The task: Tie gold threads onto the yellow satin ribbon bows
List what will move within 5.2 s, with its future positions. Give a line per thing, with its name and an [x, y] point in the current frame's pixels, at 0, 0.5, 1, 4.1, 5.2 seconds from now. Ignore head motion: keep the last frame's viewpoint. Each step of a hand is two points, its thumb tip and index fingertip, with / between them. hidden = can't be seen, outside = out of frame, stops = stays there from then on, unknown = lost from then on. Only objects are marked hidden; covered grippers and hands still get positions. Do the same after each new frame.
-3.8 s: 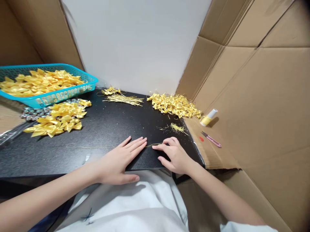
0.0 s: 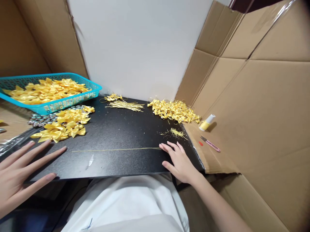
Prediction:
long thin gold thread: [117, 150] [102, 150] [155, 149] [118, 143] [126, 147]
right hand: [163, 162]/[160, 146] [104, 166]/[105, 147] [67, 154]/[79, 152] [155, 136]/[153, 132] [148, 131]/[147, 132]

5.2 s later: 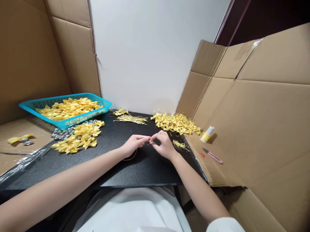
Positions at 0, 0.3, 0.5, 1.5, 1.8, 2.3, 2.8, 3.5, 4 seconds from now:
long thin gold thread: [132, 158] [131, 158] [131, 159] [129, 158] [129, 158] [132, 157] [147, 141] [136, 152] [124, 154]
left hand: [150, 139]/[152, 141] [151, 142]/[152, 144] [150, 143]/[150, 145] [150, 146]/[150, 148] [150, 146]/[148, 151] [149, 140]/[147, 145] [145, 134]/[146, 136] [137, 141]/[134, 138] [101, 182]/[111, 156]
right hand: [152, 143]/[151, 144] [152, 143]/[151, 144] [153, 143]/[151, 145] [156, 137]/[153, 133] [148, 147]/[145, 142] [150, 140]/[149, 142] [149, 143]/[149, 147] [157, 138]/[155, 137] [138, 153]/[139, 154]

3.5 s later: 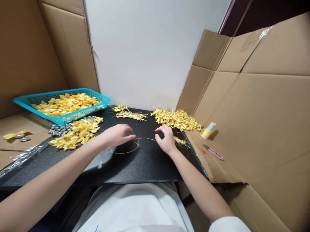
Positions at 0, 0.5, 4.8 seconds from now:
long thin gold thread: [136, 148] [123, 150] [115, 156]
left hand: [136, 137]/[134, 134] [101, 178]/[111, 152] [66, 182]/[66, 153]
right hand: [158, 134]/[155, 133] [138, 149]/[139, 150] [148, 179]/[146, 160]

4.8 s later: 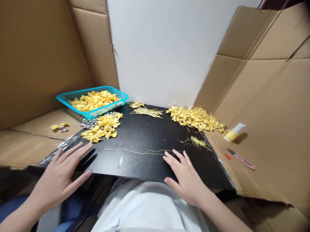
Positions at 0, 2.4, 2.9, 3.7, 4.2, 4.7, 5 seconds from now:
long thin gold thread: [133, 152] [135, 150] [133, 149] [169, 146] [168, 144] [168, 140] [166, 137]
right hand: [165, 179]/[162, 158] [177, 165]/[174, 148] [171, 151]/[173, 152] [171, 145]/[173, 147] [170, 144]/[169, 141] [169, 141]/[169, 142] [167, 143]/[167, 144]

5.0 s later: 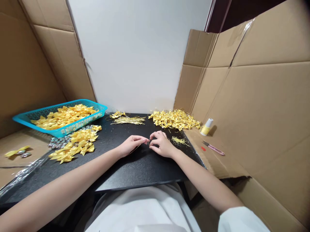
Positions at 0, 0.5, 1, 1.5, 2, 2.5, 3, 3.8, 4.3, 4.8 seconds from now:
left hand: [147, 140]/[148, 142] [150, 144]/[151, 147] [150, 146]/[148, 150] [148, 144]/[147, 148] [146, 143]/[146, 147] [145, 144]/[144, 149] [144, 144]/[142, 149] stops
right hand: [150, 148]/[150, 149] [150, 144]/[150, 144] [150, 145]/[149, 145] [151, 143]/[151, 141] [148, 145]/[150, 146] [150, 143]/[151, 143] [149, 143]/[151, 144] [149, 143]/[150, 143] [147, 145]/[148, 145] [146, 146]/[147, 145]

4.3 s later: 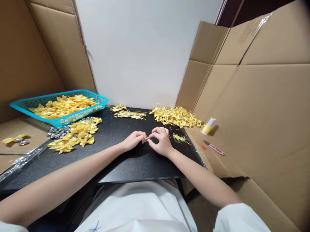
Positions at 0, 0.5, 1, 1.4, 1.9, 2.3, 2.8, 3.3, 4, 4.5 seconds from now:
long thin gold thread: [146, 139] [146, 140] [149, 139] [151, 140] [151, 143] [150, 143] [151, 144] [149, 142] stops
left hand: [144, 139]/[141, 143] [145, 139]/[142, 144] [145, 139]/[143, 143] [150, 140]/[148, 142] [151, 143]/[152, 143] [148, 143]/[149, 143] [151, 144]/[148, 146] [152, 143]/[149, 146] [151, 142]/[149, 143] [152, 141]/[146, 143]
right hand: [148, 140]/[149, 140] [146, 142]/[148, 141] [152, 139]/[154, 140] [153, 141]/[154, 142] [152, 143]/[154, 144] [152, 145]/[154, 145] [152, 145]/[154, 145] [149, 148]/[148, 142] [151, 142]/[151, 144] [152, 142]/[153, 145]

